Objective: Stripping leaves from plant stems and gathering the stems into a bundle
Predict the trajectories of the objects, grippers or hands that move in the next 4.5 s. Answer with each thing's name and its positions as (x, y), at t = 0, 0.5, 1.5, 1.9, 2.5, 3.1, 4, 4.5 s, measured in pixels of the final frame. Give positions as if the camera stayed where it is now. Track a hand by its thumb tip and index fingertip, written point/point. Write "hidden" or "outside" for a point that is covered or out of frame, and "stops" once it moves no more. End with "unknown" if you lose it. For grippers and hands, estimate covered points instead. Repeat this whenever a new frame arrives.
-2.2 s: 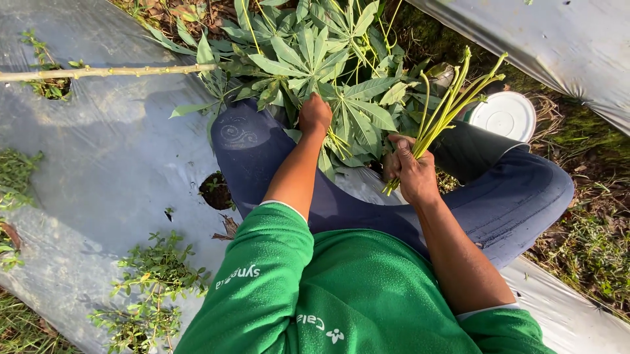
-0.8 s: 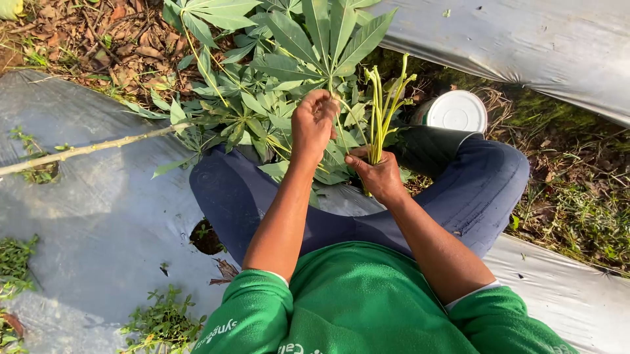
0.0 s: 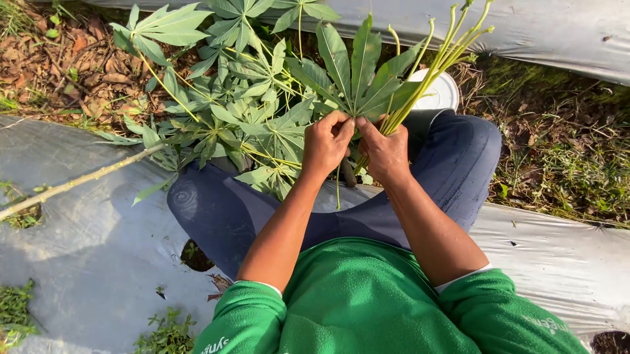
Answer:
bundle of stripped yellow-green stems: (413, 96) (424, 106) (421, 114) (420, 111) (422, 107) (411, 103) (371, 113) (364, 110)
large cassava leaf with stalk: (354, 98) (385, 110) (388, 119) (387, 113) (371, 104) (359, 112) (329, 123) (330, 125)
left hand: (352, 123)/(353, 129) (367, 136)/(365, 135) (369, 141)/(370, 141) (371, 136)/(373, 135) (361, 127)/(361, 125) (353, 135)/(353, 136) (328, 144)/(325, 146) (329, 148)/(327, 150)
right hand: (358, 117)/(369, 129) (378, 131)/(381, 141) (377, 138)/(383, 147) (377, 136)/(384, 140) (366, 131)/(376, 138) (360, 128)/(364, 130) (335, 143)/(347, 159) (331, 142)/(338, 153)

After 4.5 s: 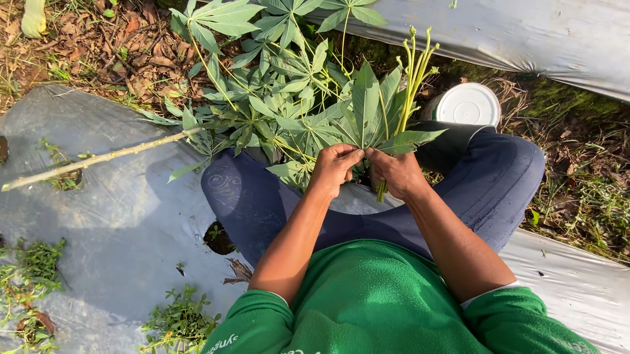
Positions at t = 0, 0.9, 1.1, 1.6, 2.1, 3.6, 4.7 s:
bundle of stripped yellow-green stems: (404, 116) (396, 128) (393, 128) (389, 123) (393, 125) (390, 128) (377, 127)
large cassava leaf with stalk: (366, 128) (367, 133) (360, 134) (352, 133) (351, 133) (337, 130) (351, 137)
left hand: (362, 150)/(359, 152) (360, 156)/(357, 158) (353, 152)/(349, 155) (348, 152)/(345, 155) (350, 151)/(347, 153) (339, 152)/(337, 154) (350, 163)/(347, 164)
right hand: (366, 144)/(372, 155) (368, 158)/(371, 162) (367, 161)/(370, 161) (359, 154)/(366, 164) (363, 149)/(364, 163) (366, 149)/(366, 161) (353, 156)/(358, 158)

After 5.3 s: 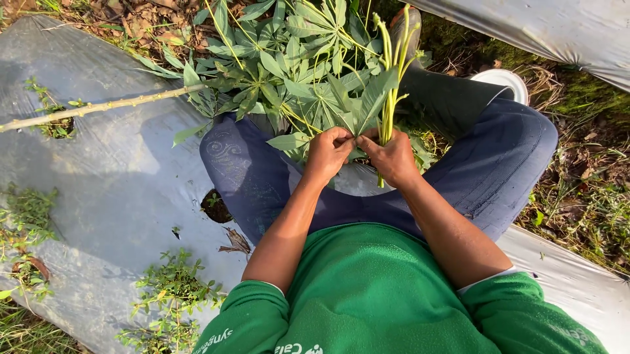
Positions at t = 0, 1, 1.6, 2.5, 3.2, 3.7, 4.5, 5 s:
bundle of stripped yellow-green stems: (390, 103) (397, 104) (402, 108) (402, 113) (388, 111) (394, 117) (370, 119) (361, 119)
large cassava leaf with stalk: (360, 115) (358, 118) (365, 121) (378, 121) (364, 121) (371, 129) (333, 140) hidden
left hand: (357, 142)/(353, 140) (354, 143)/(353, 140) (365, 146)/(363, 144) (365, 147)/(364, 145) (361, 153)/(359, 153) (364, 150)/(365, 151) (306, 102)/(311, 102) (293, 103)/(304, 104)
right hand: (359, 139)/(364, 140) (363, 138)/(371, 138) (368, 138)/(371, 142) (378, 138)/(380, 141) (366, 144)/(372, 152) (372, 145)/(374, 149) (358, 143)/(352, 145) (352, 150)/(363, 164)

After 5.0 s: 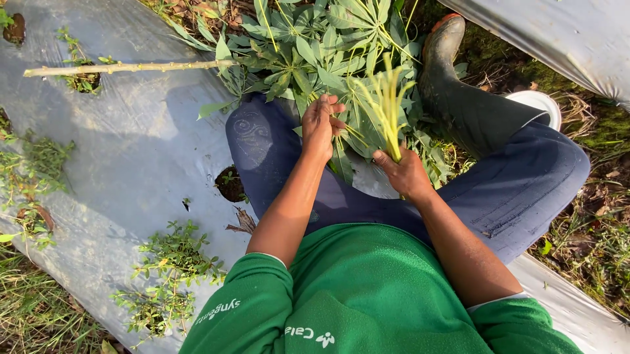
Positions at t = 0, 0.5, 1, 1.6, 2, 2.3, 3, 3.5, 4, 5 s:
bundle of stripped yellow-green stems: (390, 123) (421, 122) (412, 108) (393, 105) (396, 115) (423, 111) (425, 100) (441, 87) (436, 89) (437, 90)
green cassava leaf with thin stalk: hidden hidden (328, 69) (326, 49) (336, 47) (352, 54) (365, 71) (379, 83) (381, 88) (385, 94)
left hand: (322, 97)/(333, 100) (342, 119)/(334, 118) (332, 111)/(332, 115) (361, 111)/(359, 113) (337, 69)/(344, 62) (351, 80)/(359, 80) (361, 95)/(360, 96) (381, 111)/(376, 113) (381, 107)/(375, 114) (383, 116)/(376, 120)
right hand: (376, 153)/(384, 169) (402, 138)/(393, 157) (391, 133)/(386, 149) (360, 146)/(365, 145) (364, 149)/(369, 151) (390, 126)/(383, 129) (377, 126)/(378, 125) (386, 108)/(389, 116) (385, 111)/(388, 123) (392, 118)/(397, 129)

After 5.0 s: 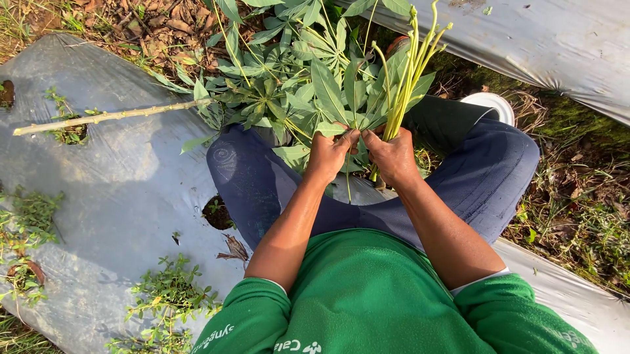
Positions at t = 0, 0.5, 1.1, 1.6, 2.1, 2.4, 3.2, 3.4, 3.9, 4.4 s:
bundle of stripped yellow-green stems: (402, 102) (402, 102) (398, 105) (397, 106) (404, 107) (400, 111) (394, 111) (401, 110) (388, 110) (396, 112)
green cassava leaf with thin stalk: (356, 110) (355, 113) (363, 115) (363, 117) (371, 119) (368, 119) (369, 122) (369, 117) (369, 129) (369, 131)
left hand: (358, 130)/(352, 135) (356, 130)/(350, 136) (360, 140)/(355, 146) (361, 142)/(354, 149) (358, 146)/(356, 150) (355, 143)/(353, 147) (357, 152)/(353, 153) (351, 148)/(350, 148) (355, 152)/(354, 150) (357, 151)/(355, 149)
right hand: (365, 132)/(371, 141) (365, 138)/(373, 143) (367, 143)/(375, 147) (362, 139)/(371, 148) (364, 143)/(372, 149) (368, 142)/(371, 148) (367, 145)/(369, 151) (370, 139)/(370, 148) (362, 147)/(369, 152) (367, 145)/(373, 150)

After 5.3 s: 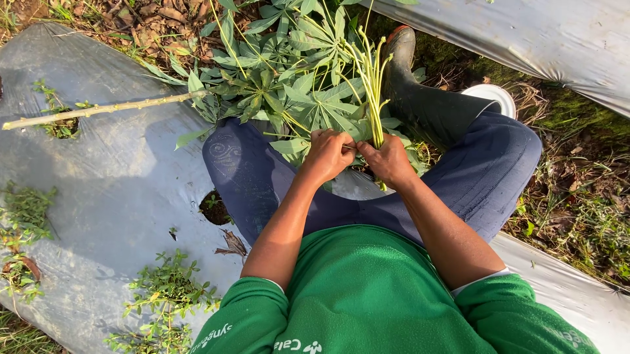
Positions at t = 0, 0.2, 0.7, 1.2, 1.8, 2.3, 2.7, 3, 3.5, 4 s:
bundle of stripped yellow-green stems: (375, 108) (387, 108) (381, 111) (369, 119) (380, 115) (376, 114) (387, 111) (385, 116) (370, 108) (382, 99)
green cassava leaf with thin stalk: (354, 147) (358, 146) (326, 141) (340, 147) hidden hidden hidden hidden hidden hidden
dark green cassava leaf with stalk: (262, 92) (262, 92) (262, 92) (262, 92) (262, 92) (262, 92) (263, 89) (262, 89) (256, 81) (275, 84)
left hand: (353, 151)/(351, 146) (357, 150)/(353, 146) (324, 107)/(322, 105) (355, 120)/(346, 116) (324, 101)/(318, 101) (297, 107)/(298, 107) (303, 122)/(301, 127) (301, 117)/(299, 123) (306, 109)/(307, 114) (344, 135)/(340, 140)
right hand: (358, 143)/(363, 152) (366, 138)/(366, 148) (364, 136)/(361, 139) (360, 141)/(359, 153) (360, 143)/(362, 139) (365, 144)/(362, 148) (364, 145)/(360, 143) (361, 147)/(357, 145) (348, 143)/(351, 134) (350, 133)/(353, 130)

